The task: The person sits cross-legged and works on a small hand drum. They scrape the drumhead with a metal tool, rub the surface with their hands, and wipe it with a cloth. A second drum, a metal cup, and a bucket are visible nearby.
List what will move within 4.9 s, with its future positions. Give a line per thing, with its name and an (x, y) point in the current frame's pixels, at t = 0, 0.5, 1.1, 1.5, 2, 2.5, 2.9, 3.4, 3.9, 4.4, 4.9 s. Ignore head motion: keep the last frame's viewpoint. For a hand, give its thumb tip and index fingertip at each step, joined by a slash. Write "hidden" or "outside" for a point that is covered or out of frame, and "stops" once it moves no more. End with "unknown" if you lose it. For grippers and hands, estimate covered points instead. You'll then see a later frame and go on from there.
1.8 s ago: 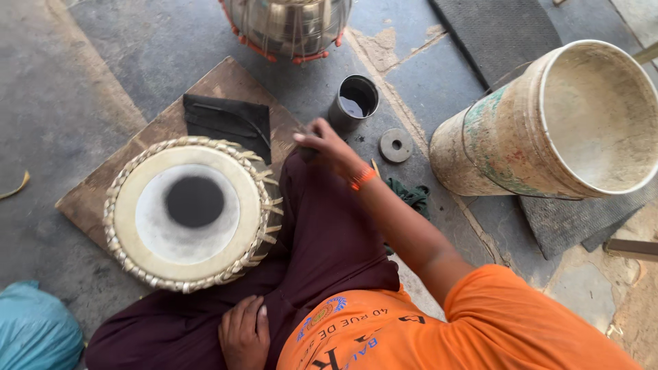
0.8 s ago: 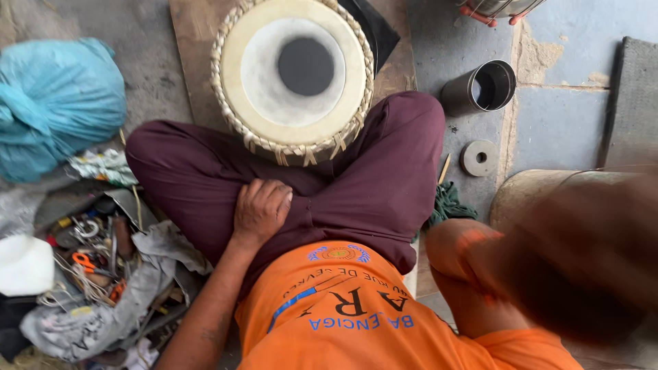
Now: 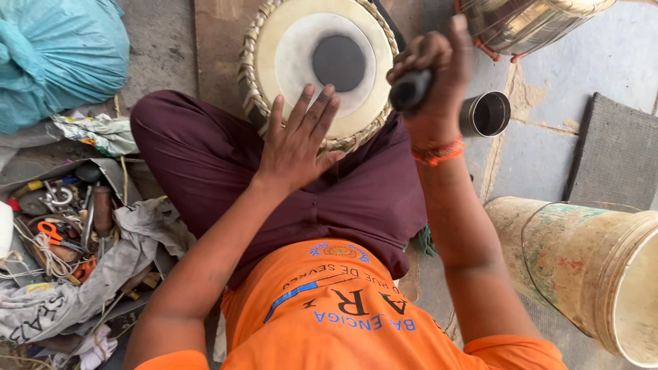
small hand drum with cream head and braided rim: (321, 70) (328, 68) (340, 58) (344, 59) (340, 56) (337, 60) (355, 47) (354, 47) (354, 49) (345, 55) (352, 48)
dark smooth rubbing stone: (409, 91) (408, 49) (408, 9) (362, 16) (297, 26) outside hidden hidden hidden (304, 40) (408, 9)
left hand: (344, 155)/(333, 101) (301, 101)/(269, 52) (286, 41)/(274, 3) (286, 41)/(277, 2) (299, 30)/outside (289, 38)/outside (301, 33)/outside (300, 31)/outside (291, 35)/outside (290, 35)/outside (289, 40)/outside
right hand: (458, 36)/(431, 71) (333, 67)/(334, 56) (374, 10)/(379, 8) (361, 31)/(366, 13) (329, 0)/outside outside outside outside outside (317, 17)/outside (381, 23)/(391, 2)

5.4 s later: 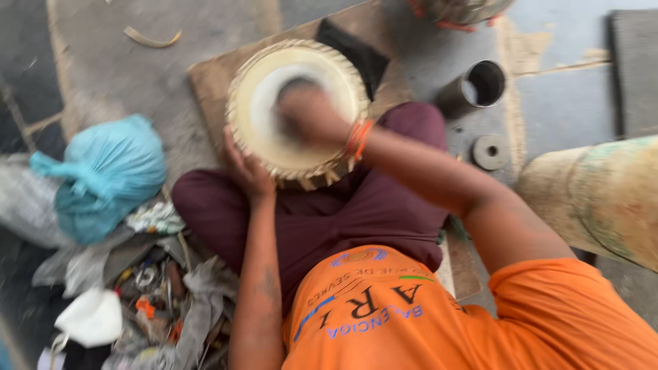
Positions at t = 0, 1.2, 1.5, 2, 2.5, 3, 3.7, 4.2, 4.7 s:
small hand drum with cream head and braided rim: (298, 113) (297, 136) (292, 138) (293, 136) (299, 127) (300, 138) (296, 130) (298, 138) (289, 135)
left hand: (253, 147)/(232, 124) (253, 130)/(222, 113) (249, 128)/(222, 112) (232, 133)/(221, 116) (233, 135)/(226, 117) (233, 137)/(224, 119) stops
right hand: (288, 119)/(282, 111) (286, 158)/(275, 150) (271, 152)/(267, 141) (260, 148)/(259, 146) (255, 98)/(237, 85) (276, 87)/(271, 73) (301, 111)/(299, 99) (292, 95)/(288, 85) (271, 144)/(272, 141)

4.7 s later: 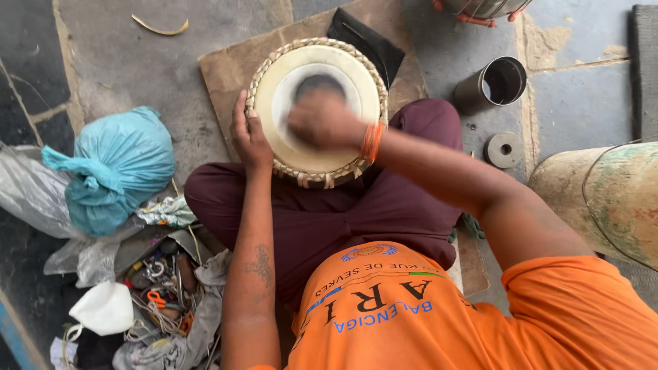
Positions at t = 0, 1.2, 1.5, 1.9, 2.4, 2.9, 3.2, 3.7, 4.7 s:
left hand: (257, 107)/(249, 87) (257, 107)/(250, 89) (258, 109)/(252, 92) (260, 112)/(253, 93) (260, 106)/(253, 89) (267, 110)/(255, 91) (261, 109)/(253, 91) (253, 114)/(244, 95) (255, 114)/(236, 97)
right hand: (299, 119)/(300, 115) (276, 106)/(277, 101) (296, 49)/(294, 45) (291, 52)/(289, 43) (286, 102)/(281, 96) (278, 105)/(272, 97) (297, 111)/(290, 105) (300, 116)/(299, 103) (304, 87)/(302, 73)

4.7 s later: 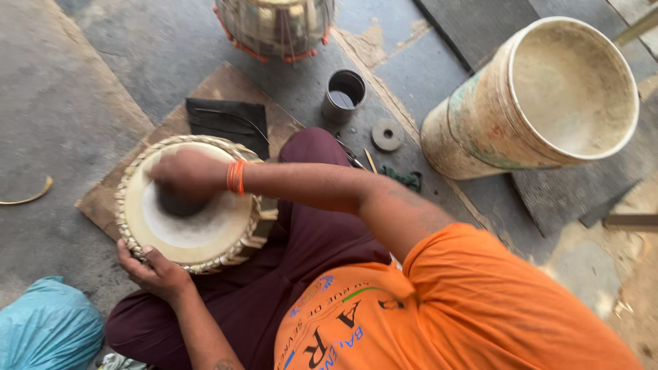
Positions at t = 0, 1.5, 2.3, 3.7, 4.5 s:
small hand drum with cream head and braided rim: (193, 203) (215, 181) (216, 182) (216, 181) (213, 175)
left hand: (146, 243)/(121, 238) (158, 217)/(136, 205) (156, 215)/(135, 202) (160, 212)/(138, 198) (153, 207)/(133, 193)
right hand: (174, 195)/(165, 186) (165, 161)/(158, 151) (198, 155)/(184, 133) (185, 167)/(173, 163) (163, 146)/(155, 141)

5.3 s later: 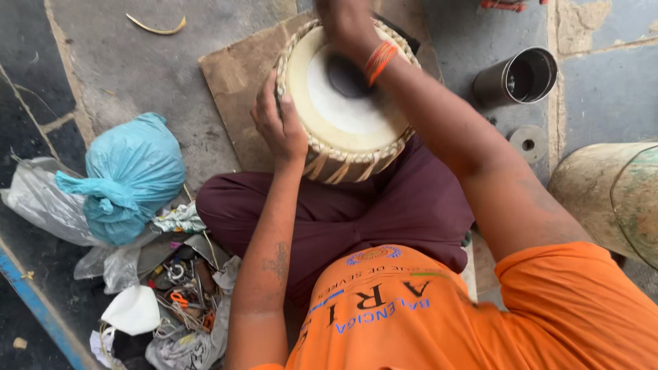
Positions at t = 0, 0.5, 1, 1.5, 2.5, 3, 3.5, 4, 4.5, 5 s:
small hand drum with cream head and braided rim: (347, 99) (342, 105) (338, 102) (341, 102) (325, 97) (322, 103) (335, 100) (338, 102) (330, 97) (334, 96)
dark smooth rubbing stone: hidden hidden (278, 83) (281, 81) (287, 77) (304, 46) (323, 11) (309, 64) (296, 112) (315, 79)
left hand: (285, 101)/(273, 77) (279, 97)/(269, 77) (281, 101)/(269, 80) (281, 105)/(266, 84) (271, 97)/(257, 78) (276, 97)/(254, 81) (276, 105)/(261, 82) (273, 104)/(261, 82) (274, 101)/(258, 83) (272, 107)/(258, 85)
right hand: (321, 18)/(315, 9) (306, 30)/(312, 30) (291, 62)/(280, 55) (300, 36)/(293, 25) (294, 68)/(289, 45) (279, 88)/(269, 65) (310, 24)/(309, 4) (314, 37)/(313, 34) (301, 87)/(287, 70) (321, 45)/(312, 29)

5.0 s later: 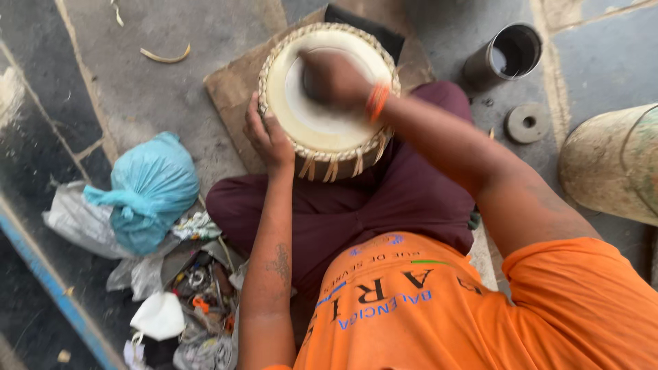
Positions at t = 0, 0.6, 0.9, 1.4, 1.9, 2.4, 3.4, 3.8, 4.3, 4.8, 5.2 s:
dark smooth rubbing stone: (307, 87) (327, 47) (336, 27) hidden hidden hidden hidden hidden hidden (295, 23) (299, 25)
left hand: (269, 117)/(255, 98) (266, 116)/(253, 98) (267, 120)/(252, 101) (256, 113)/(249, 99) (265, 121)/(251, 105) (265, 122)/(250, 103) (266, 119)/(251, 100) (266, 116)/(252, 97) (266, 116)/(253, 97) (262, 119)/(255, 99) (259, 118)/(251, 97)
right hand: (310, 53)/(300, 40) (321, 99)/(316, 74) (320, 43)/(324, 31) (297, 80)/(288, 64) (291, 97)/(286, 76) (298, 74)/(289, 50) (276, 97)/(270, 79) (277, 95)/(266, 81) (265, 72)/(259, 64) (279, 44)/(273, 38) (283, 43)/(285, 41)

